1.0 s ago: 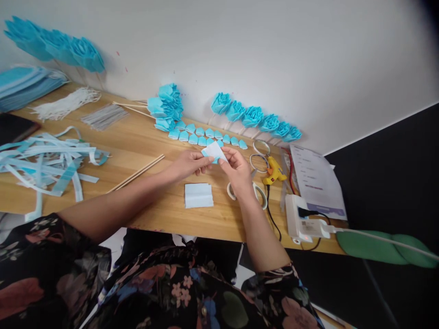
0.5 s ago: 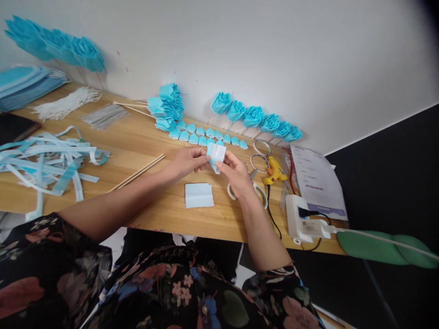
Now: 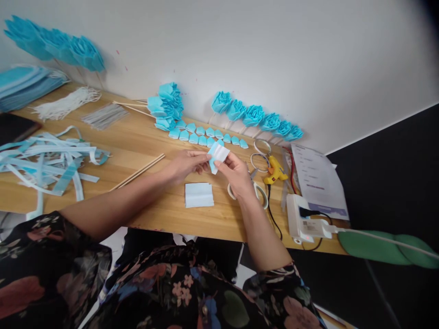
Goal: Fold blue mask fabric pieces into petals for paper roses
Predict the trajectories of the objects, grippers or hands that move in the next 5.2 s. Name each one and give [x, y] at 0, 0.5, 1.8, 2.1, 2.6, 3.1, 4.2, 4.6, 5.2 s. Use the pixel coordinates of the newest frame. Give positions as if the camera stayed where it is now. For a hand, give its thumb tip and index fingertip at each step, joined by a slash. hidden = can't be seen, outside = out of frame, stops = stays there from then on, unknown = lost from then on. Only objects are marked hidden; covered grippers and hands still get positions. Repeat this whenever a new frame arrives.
small blue and white mask fabric piece: [217, 155] [216, 167] [212, 163] [213, 164] [216, 162] [216, 162] [213, 164] [213, 164] [217, 162]
right hand: [214, 161]/[215, 153] [218, 159]/[219, 157] [222, 154]/[216, 165] [213, 162]/[215, 168] [217, 160]/[216, 163] stops

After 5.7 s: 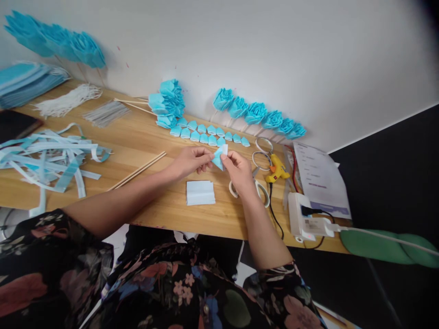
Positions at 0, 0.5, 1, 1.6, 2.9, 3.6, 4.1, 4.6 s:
right hand: [221, 155]/[225, 165] [218, 157]/[222, 167] [216, 159]/[220, 169] [219, 156]/[223, 166] [218, 157]/[221, 167] [221, 156]/[224, 166] [218, 157]/[221, 167] [228, 149]/[223, 159]

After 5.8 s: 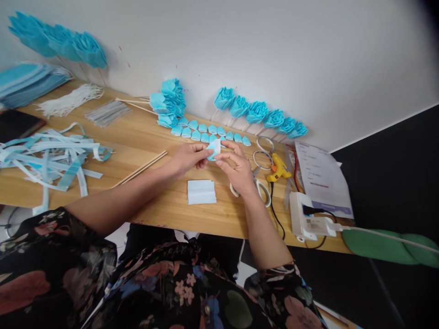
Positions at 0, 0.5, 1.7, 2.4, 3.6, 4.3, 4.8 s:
small blue and white mask fabric piece: [214, 149] [215, 149] [216, 163] [216, 161] [215, 158] [214, 152] [215, 152]
left hand: [214, 151]/[206, 160] [216, 152]/[206, 161] [217, 166]/[210, 168] [221, 161]/[213, 164] [216, 154]/[208, 161] stops
right hand: [216, 160]/[214, 160] [218, 157]/[219, 157] [218, 159]/[217, 158] [225, 159]/[211, 156] [225, 155]/[222, 144] [218, 159]/[215, 159] [218, 158]/[222, 146]

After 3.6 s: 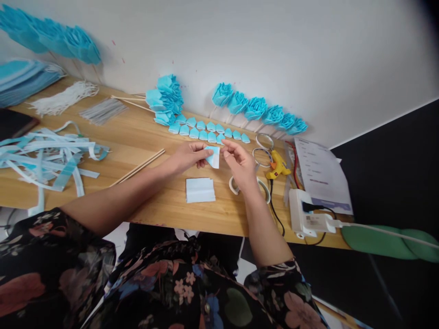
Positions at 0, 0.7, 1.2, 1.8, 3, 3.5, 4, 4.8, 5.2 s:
left hand: [215, 152]/[207, 159] [216, 150]/[205, 158] [216, 150]/[205, 159] [216, 150]/[208, 157] [217, 153]/[205, 162] [215, 153]/[204, 161] [217, 155]/[206, 160] [217, 162]/[207, 165] [220, 162]/[209, 165]
right hand: [224, 153]/[220, 142] [216, 156]/[214, 157] [217, 156]/[220, 144] [214, 160]/[211, 159] [216, 155]/[220, 142] [216, 156]/[215, 145] [216, 156]/[215, 145] [220, 156]/[212, 155] [223, 157]/[211, 153]

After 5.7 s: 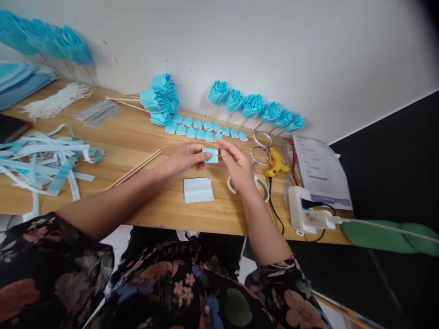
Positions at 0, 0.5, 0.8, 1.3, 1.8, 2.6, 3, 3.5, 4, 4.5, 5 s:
right hand: [222, 151]/[214, 141] [215, 154]/[212, 143] [216, 154]/[212, 145] [215, 154]/[212, 145] [215, 154]/[211, 146] [216, 153]/[212, 145] [216, 154]/[212, 145] [215, 155]/[211, 146] [232, 143]/[226, 137] [259, 158]/[255, 157] [249, 164]/[245, 165]

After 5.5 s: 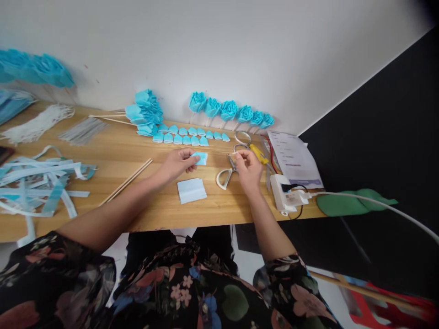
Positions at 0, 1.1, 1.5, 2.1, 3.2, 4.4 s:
right hand: [236, 155]/[233, 155] [215, 155]/[210, 153] [207, 159]/[201, 158] [204, 160]/[198, 160] [206, 157]/[205, 142] [208, 157]/[203, 149]

